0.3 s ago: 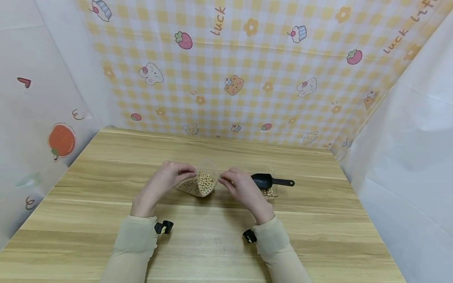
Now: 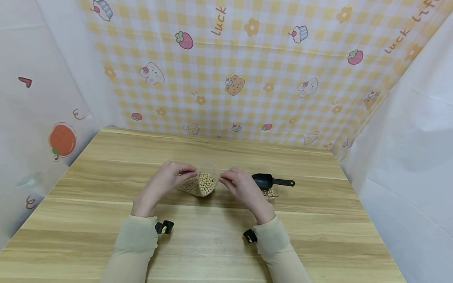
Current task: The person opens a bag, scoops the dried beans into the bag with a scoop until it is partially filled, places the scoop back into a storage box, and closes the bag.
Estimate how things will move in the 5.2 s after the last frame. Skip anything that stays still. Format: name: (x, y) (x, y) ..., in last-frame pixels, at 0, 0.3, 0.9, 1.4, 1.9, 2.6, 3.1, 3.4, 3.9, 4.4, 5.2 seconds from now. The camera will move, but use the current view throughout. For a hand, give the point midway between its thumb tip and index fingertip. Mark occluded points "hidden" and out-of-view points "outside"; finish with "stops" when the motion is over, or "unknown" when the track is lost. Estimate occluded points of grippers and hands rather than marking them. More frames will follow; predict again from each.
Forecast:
left hand: (194, 175) (193, 174) (188, 172) (183, 169) (183, 167) (190, 164) stops
right hand: (216, 181) (214, 179) (219, 183) (226, 172) (226, 169) (221, 167) (222, 169) (222, 169) (215, 166) (188, 167) (192, 168)

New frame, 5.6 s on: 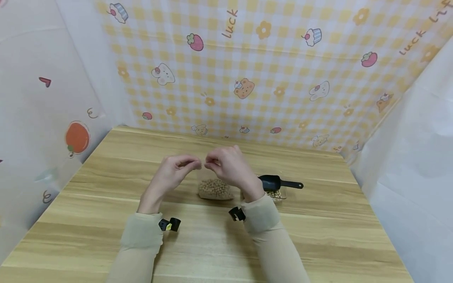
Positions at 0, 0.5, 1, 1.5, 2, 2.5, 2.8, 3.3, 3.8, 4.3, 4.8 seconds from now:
right hand: (202, 168) (206, 169) (209, 171) (212, 171) (216, 171) (215, 171) (215, 171) (223, 172) (227, 174) (232, 174) (235, 174)

